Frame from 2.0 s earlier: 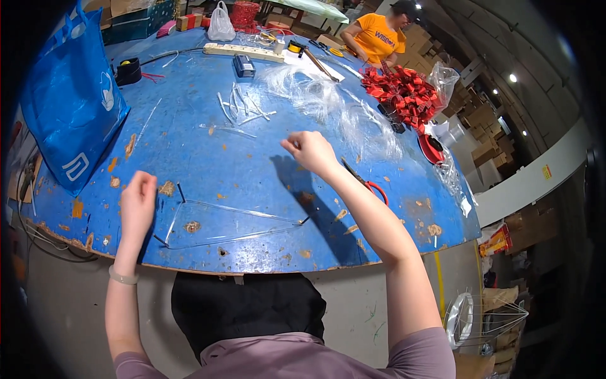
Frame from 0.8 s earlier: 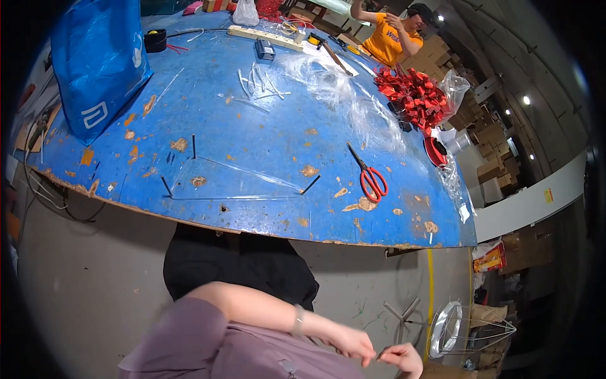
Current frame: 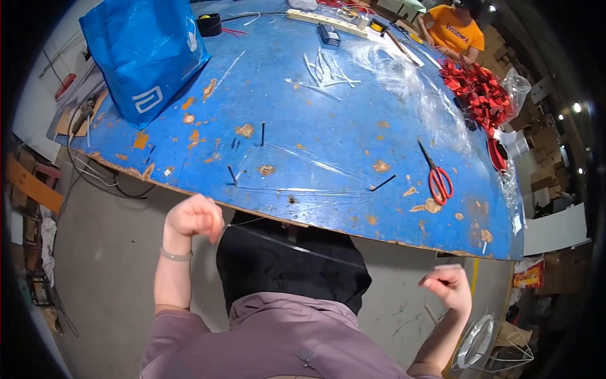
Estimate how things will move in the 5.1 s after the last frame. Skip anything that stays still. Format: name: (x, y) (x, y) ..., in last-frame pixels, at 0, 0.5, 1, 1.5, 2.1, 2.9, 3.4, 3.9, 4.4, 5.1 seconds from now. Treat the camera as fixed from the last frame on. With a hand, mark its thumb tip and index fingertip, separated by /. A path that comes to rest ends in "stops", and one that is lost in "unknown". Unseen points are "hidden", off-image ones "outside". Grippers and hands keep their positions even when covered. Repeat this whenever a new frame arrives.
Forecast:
left hand: (215, 226)/(214, 240) (228, 103)/(232, 121) (249, 111)/(254, 98) (380, 222)/(372, 176) (391, 326)/(389, 329) (225, 106)/(230, 115) (237, 117)/(242, 108) (423, 358)/(423, 347) (283, 253)/(273, 264) (208, 108)/(216, 121)
right hand: (422, 284)/(423, 284) (407, 128)/(412, 138) (441, 230)/(446, 243) (421, 345)/(418, 353) (408, 313)/(412, 311) (418, 149)/(419, 155) (440, 253)/(443, 263) (429, 358)/(426, 361) (445, 303)/(444, 305) (432, 149)/(431, 152)

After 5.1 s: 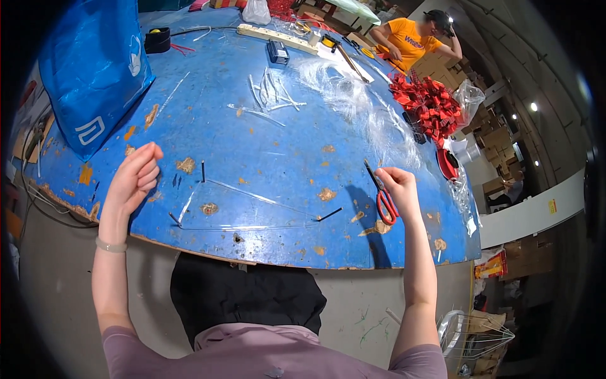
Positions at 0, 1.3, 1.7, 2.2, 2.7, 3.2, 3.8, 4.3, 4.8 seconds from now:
clear plastic string: (258, 197) (230, 197) (246, 190) (247, 183) (267, 199) (265, 196) (262, 198) (256, 196) (248, 187)
left hand: (147, 143)/(155, 158) (298, 250)/(301, 213) (328, 244)/(321, 202) (378, 298)/(381, 282) (358, 352)/(353, 359) (293, 320)/(293, 327) (124, 196)/(129, 213) (200, 170)/(202, 162) (360, 313)/(365, 298)
right hand: (378, 172)/(378, 174) (404, 268)/(404, 276) (407, 287)/(404, 295) (397, 338)/(396, 343) (385, 347)/(385, 344) (398, 336)/(398, 332) (350, 234)/(349, 231) (365, 188)/(372, 198) (391, 348)/(389, 351)

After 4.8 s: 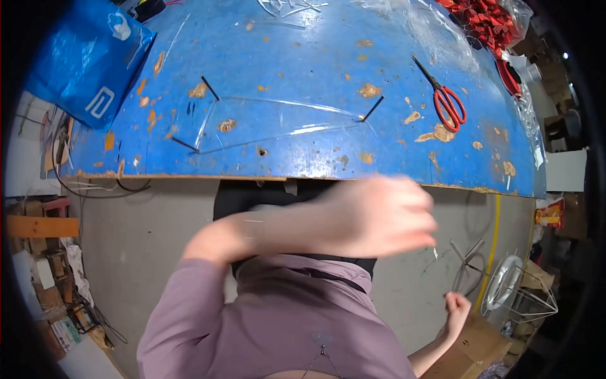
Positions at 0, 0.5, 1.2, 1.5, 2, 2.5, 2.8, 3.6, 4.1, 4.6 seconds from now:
clear plastic string: (294, 104) (296, 101) (298, 103) (298, 108) (300, 103) (300, 100) (289, 106) (284, 102) (299, 108) (318, 104)
left hand: (417, 247)/(425, 228) (386, 281)/(373, 292) (146, 96)/(155, 103) (212, 91)/(213, 84) (367, 201)/(376, 185) (388, 284)/(384, 294) (171, 197)/(183, 205) (197, 73)/(201, 75) (224, 86)/(222, 84) (214, 97)/(209, 87)
right hand: (448, 295)/(446, 298) (449, 302)/(451, 300) (414, 98)/(419, 103) (418, 106)/(431, 119) (459, 289)/(456, 300) (433, 293)/(436, 292) (463, 249)/(464, 247) (475, 98)/(475, 101) (454, 76)/(464, 88) (482, 203)/(483, 217)

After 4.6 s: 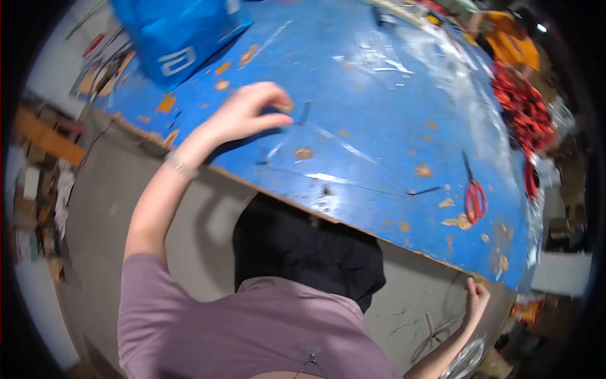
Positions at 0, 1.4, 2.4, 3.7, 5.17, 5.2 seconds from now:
left hand: (287, 121)/(284, 108) (257, 206)/(258, 220) (287, 106)/(283, 104) (412, 356)/(422, 334) (292, 85)/(301, 75) (300, 88)/(310, 78)
right hand: (470, 279)/(467, 290) (436, 299)/(436, 296) (457, 161)/(459, 170) (405, 332)/(410, 332) (456, 304)/(452, 313) (450, 315)/(446, 322)

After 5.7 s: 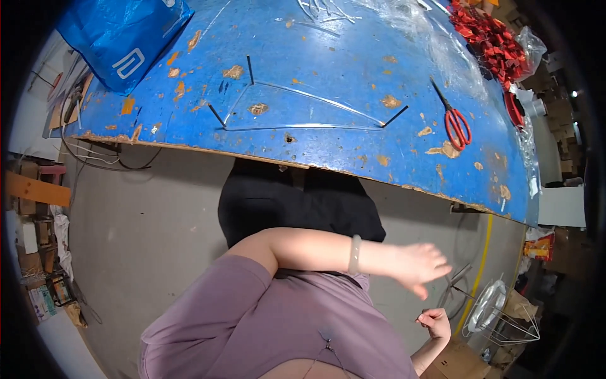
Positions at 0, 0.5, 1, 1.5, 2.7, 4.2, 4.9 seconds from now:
left hand: (421, 293)/(447, 267) (284, 207)/(282, 225) (187, 69)/(189, 84) (242, 62)/(241, 68) (438, 311)/(448, 287) (250, 85)/(252, 78) (246, 107)/(247, 85)
right hand: (418, 316)/(418, 320) (451, 298)/(450, 297) (465, 149)/(462, 153) (444, 102)/(445, 113) (436, 291)/(432, 300) (461, 155)/(468, 171) (462, 239)/(460, 252)

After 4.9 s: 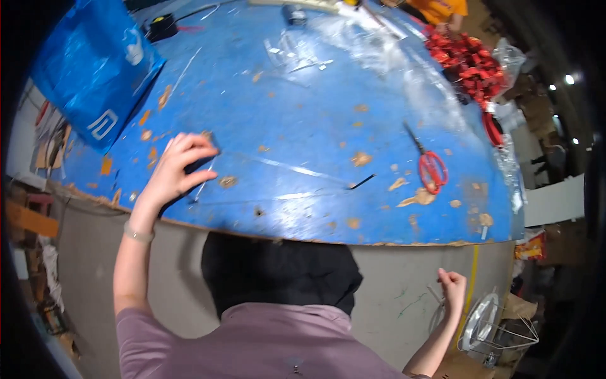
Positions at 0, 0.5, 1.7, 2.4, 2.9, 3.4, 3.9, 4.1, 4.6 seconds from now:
clear plastic string: (289, 168) (288, 166) (281, 167) (293, 158) (286, 167) (269, 168) (289, 165) (298, 164) (296, 143)
left hand: (213, 175)/(212, 153) (211, 173)/(213, 160) (367, 229)/(351, 183) (411, 358)/(399, 364) (160, 212)/(166, 237) (146, 136)/(161, 150) (216, 145)/(219, 133) (211, 160)/(209, 148) (383, 282)/(386, 257)
right hand: (441, 270)/(439, 282) (441, 266)/(441, 278) (436, 271)/(435, 282) (425, 341)/(427, 343) (436, 258)/(436, 262) (436, 170)/(433, 176) (439, 176)/(443, 187) (453, 222)/(454, 234) (414, 344)/(412, 347)

